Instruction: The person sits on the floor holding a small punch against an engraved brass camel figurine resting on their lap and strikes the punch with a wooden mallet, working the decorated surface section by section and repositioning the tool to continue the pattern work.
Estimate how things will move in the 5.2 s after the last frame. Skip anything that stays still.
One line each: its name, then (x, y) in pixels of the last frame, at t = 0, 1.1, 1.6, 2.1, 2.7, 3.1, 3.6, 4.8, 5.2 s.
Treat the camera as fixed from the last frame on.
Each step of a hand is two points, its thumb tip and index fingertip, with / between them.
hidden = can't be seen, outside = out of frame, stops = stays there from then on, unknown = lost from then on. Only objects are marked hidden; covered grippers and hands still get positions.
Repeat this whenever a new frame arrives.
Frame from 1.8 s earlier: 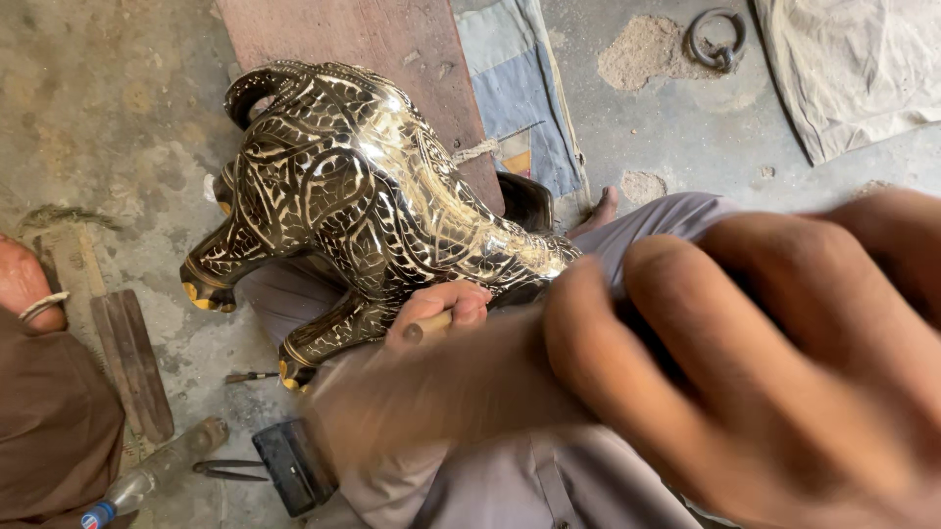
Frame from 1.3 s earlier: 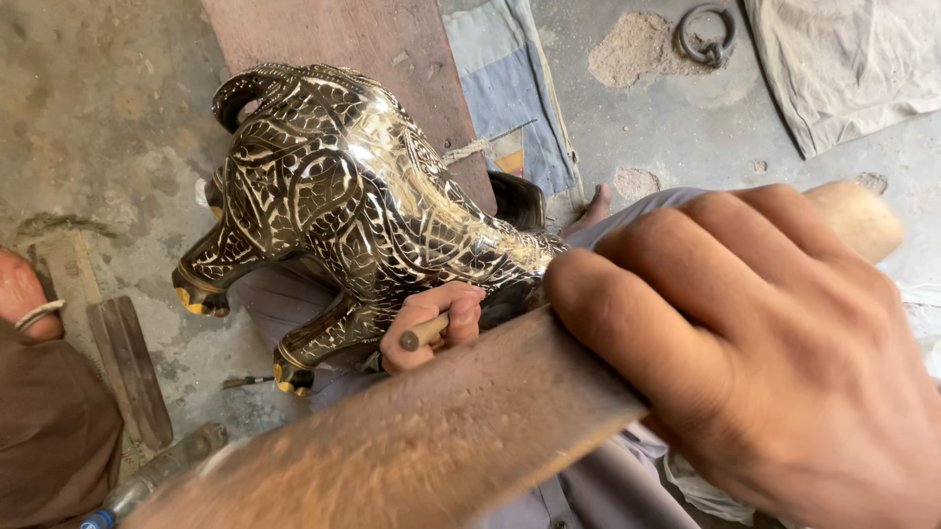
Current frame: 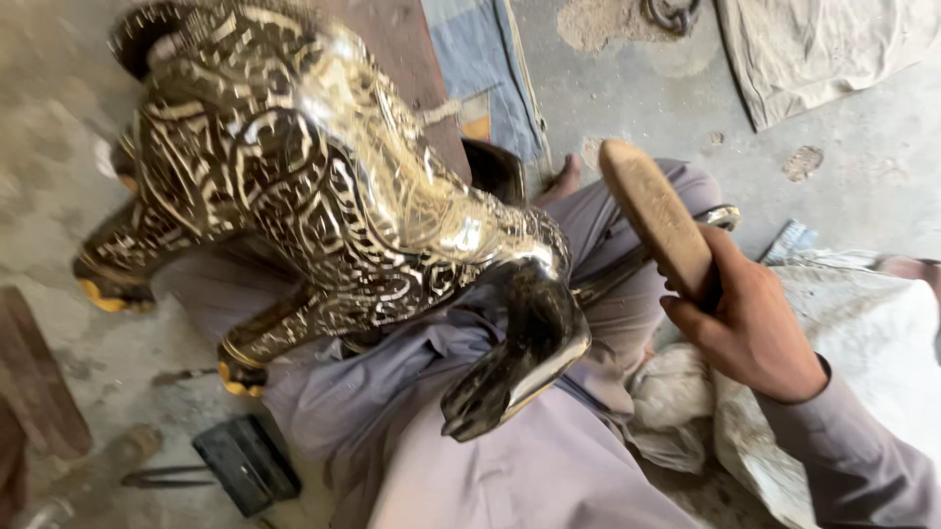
wooden mallet: (679, 253) (722, 282) (686, 264) (675, 268) (715, 229) (783, 247) (736, 271) (736, 238) (747, 218)
small engraving punch: hidden hidden (395, 273) (438, 272) (474, 272) (476, 270) (470, 273) (477, 241) (473, 251)
left hand: (174, 407)/(28, 417) (70, 473)/outside (439, 293)/(412, 253) (469, 295)/(445, 243) (488, 296)/(481, 250) (481, 292)/(475, 250) (486, 291)/(484, 248) (489, 268)/(484, 211) (488, 270)/(483, 227)
right hand: (672, 302)/(685, 240) (682, 323)/(706, 277) (667, 310)/(697, 237) (682, 283)/(677, 225) (725, 257)/(710, 197) (735, 252)/(769, 170) (757, 287)/(773, 203) (724, 244)/(714, 186) (749, 225)/(755, 151)

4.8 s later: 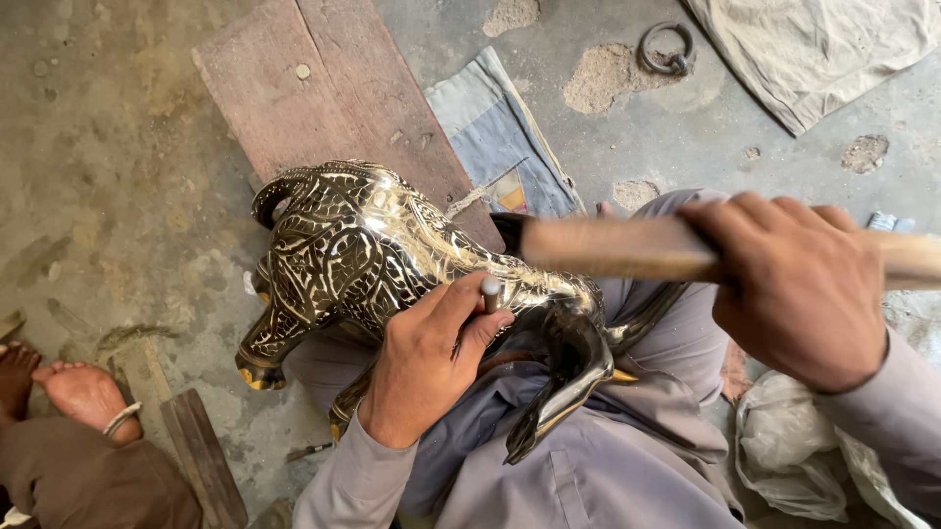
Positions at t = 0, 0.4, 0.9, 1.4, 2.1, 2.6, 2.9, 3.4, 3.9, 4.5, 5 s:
wooden mallet: (720, 253) (695, 238) (734, 221) (705, 250) (730, 240) (697, 259) (685, 244) (692, 258) (700, 281) (697, 300) (701, 293)
small engraving punch: (491, 295) (490, 304) (496, 296) (497, 296) (488, 286) (478, 316) (481, 316) (483, 314) (484, 317) (484, 320) (468, 327)
left hand: (505, 314)/(491, 273) (505, 316)/(494, 284) (503, 318)/(495, 276) (505, 316)/(497, 274) (501, 304)/(491, 257) (492, 330)/(477, 295) (494, 331)/(479, 296) (493, 331)/(480, 298) (493, 332)/(485, 297) stops
right hand: (713, 259)/(686, 214) (704, 242)/(679, 189) (692, 261)/(693, 192) (704, 255)/(697, 214) (708, 258)/(716, 205) (691, 253)/(662, 222) (669, 275)/(652, 232) (675, 263)/(665, 229) (687, 291)/(680, 233) (678, 294)/(679, 250) (705, 275)/(690, 238)

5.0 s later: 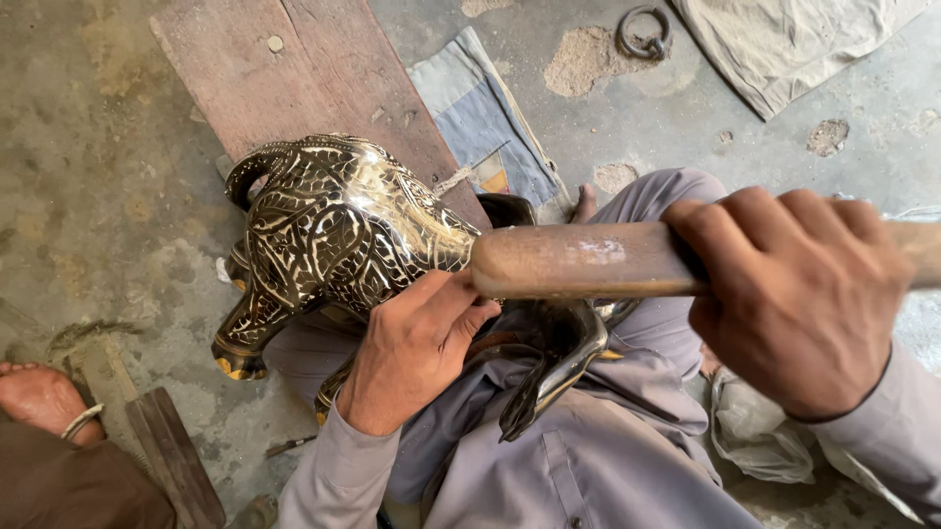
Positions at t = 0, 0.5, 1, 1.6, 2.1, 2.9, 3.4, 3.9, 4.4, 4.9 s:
wooden mallet: (698, 260) (680, 239) (628, 233) (639, 238) (634, 255) (706, 307) (691, 311) (708, 331) (703, 331) (731, 320)
small engraving punch: (465, 303) (448, 311) hidden hidden hidden (534, 269) (563, 287) stops
left hand: (493, 307)/(485, 272) (474, 317)/(448, 297) (463, 323)/(442, 298) (464, 324)/(448, 298) (458, 332)/(453, 310) (518, 293)/(543, 248) (513, 300)/(561, 276) (517, 297)/(573, 268) (513, 308)/(570, 274) (510, 306)/(550, 272)
right hand: (701, 242)/(689, 205) (652, 222)/(629, 201) (645, 239)/(600, 190) (652, 238)/(601, 200) (680, 247)/(619, 213) (689, 329)/(704, 283) (676, 320)/(709, 287) (665, 343)/(700, 307) (668, 344)/(709, 299) (673, 334)/(708, 294)

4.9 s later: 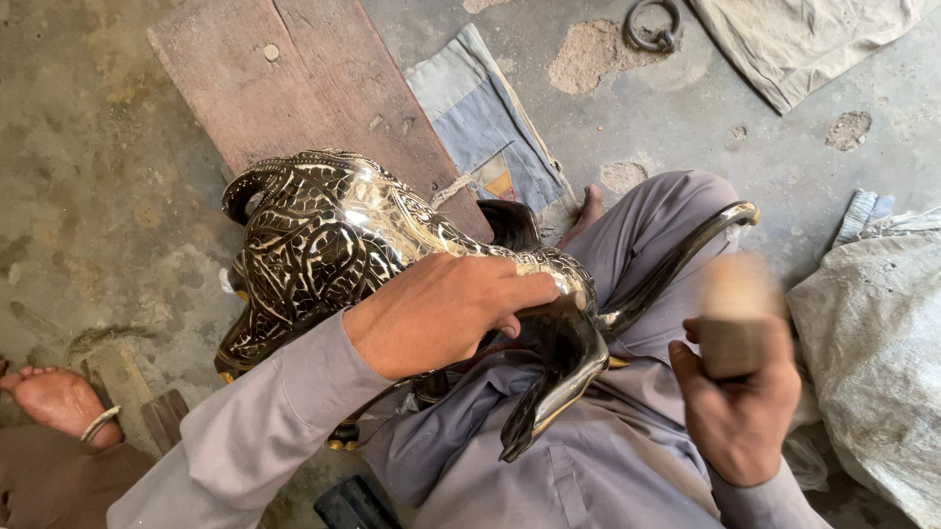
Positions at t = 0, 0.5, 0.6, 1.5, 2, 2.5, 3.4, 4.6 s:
wooden mallet: (738, 338) (723, 322) (700, 330) (611, 194) (527, 283) (502, 342) (558, 308) (650, 190)
small engraving punch: (559, 304) (553, 306) (552, 311) (416, 332) hidden hidden hidden (420, 301)
left hand: (508, 326)/(548, 292) (512, 334)/(546, 301) (510, 337)/(549, 306) (455, 317)/(433, 326) (452, 331)/(439, 322) (452, 327)/(433, 319) (453, 338)/(423, 333) (449, 300)/(417, 273)
right hand: (678, 351)/(714, 311) (687, 353)/(702, 306) (686, 346)/(710, 301) (628, 218)/(561, 172) (526, 270)/(502, 216) (535, 286)/(494, 240) (483, 320)/(408, 298) (703, 218)/(610, 130)

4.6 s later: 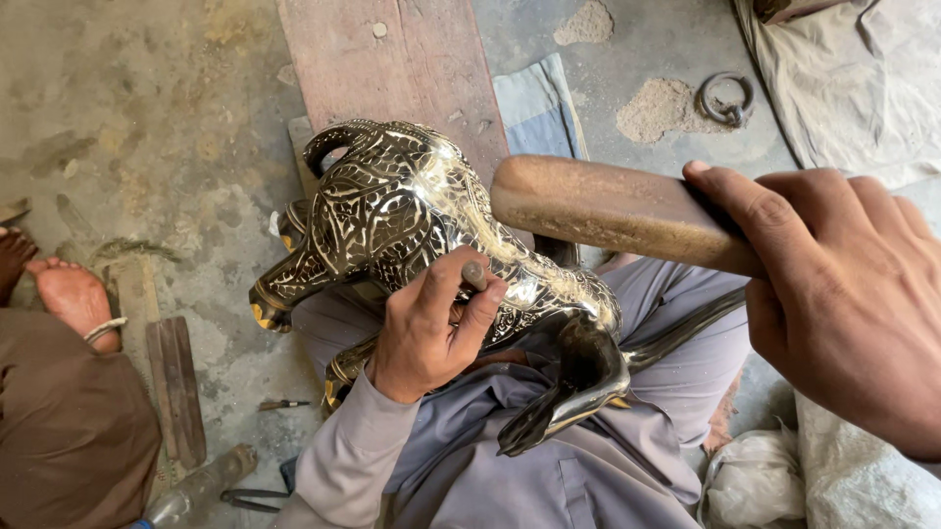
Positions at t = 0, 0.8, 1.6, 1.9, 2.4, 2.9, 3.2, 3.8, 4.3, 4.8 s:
wooden mallet: (720, 228) (702, 198) (695, 227) (698, 241) (758, 243) (716, 233) (740, 194) (765, 183) (719, 238) (751, 256)
small engraving punch: (475, 278) (479, 273) (478, 283) (486, 281) (500, 276) (500, 276) (500, 276) (504, 279) (486, 272) (468, 265)
left hand: (500, 285)/(480, 251) (500, 281)/(483, 257) (501, 289)/(493, 251) (492, 290)/(487, 255) (514, 294)/(505, 260) (513, 295)/(511, 259) (512, 294)/(508, 258) (513, 295)/(509, 260) (511, 298)/(514, 261) (495, 275)/(482, 239)
right hand: (762, 267)/(701, 164) (736, 237)/(705, 122) (756, 251)/(691, 148) (767, 270)/(691, 176) (784, 276)/(755, 188) (738, 236)/(728, 190) (720, 247)/(723, 181) (720, 245)/(706, 178) (744, 262)/(730, 187) (773, 268)/(760, 214)

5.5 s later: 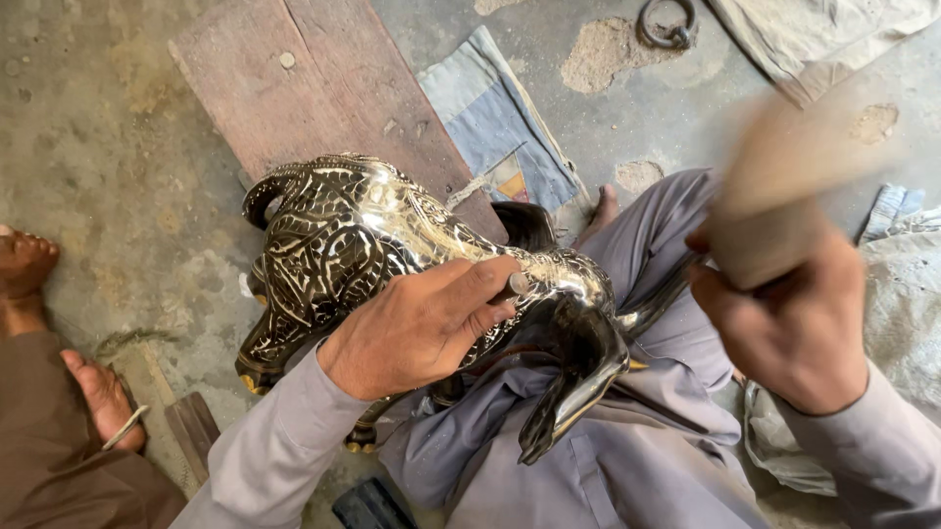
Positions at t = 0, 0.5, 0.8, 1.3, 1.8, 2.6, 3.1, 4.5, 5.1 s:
wooden mallet: (772, 220) (713, 274) (793, 246) (804, 204) (765, 279) (676, 128) outside (452, 46) (641, 113)
small engraving punch: (510, 288) (502, 292) (510, 282) (506, 272) (294, 376) (285, 245) (321, 197) (310, 219) (428, 192)
left hand: (508, 313)/(519, 258) (506, 314)/(520, 258) (497, 312)/(522, 251) (492, 298)/(510, 248) (316, 364)/(272, 355) (328, 249)/(287, 229) (353, 221)/(305, 176) (340, 229)/(305, 202) (398, 217)/(424, 169)
right hand: (714, 274)/(711, 215) (732, 285)/(734, 238) (718, 301)/(727, 243) (715, 272)/(722, 222) (727, 315)/(770, 287) (650, 230)/(683, 145) (568, 84)/outside (524, 26)/outside (671, 141)/(666, 78)

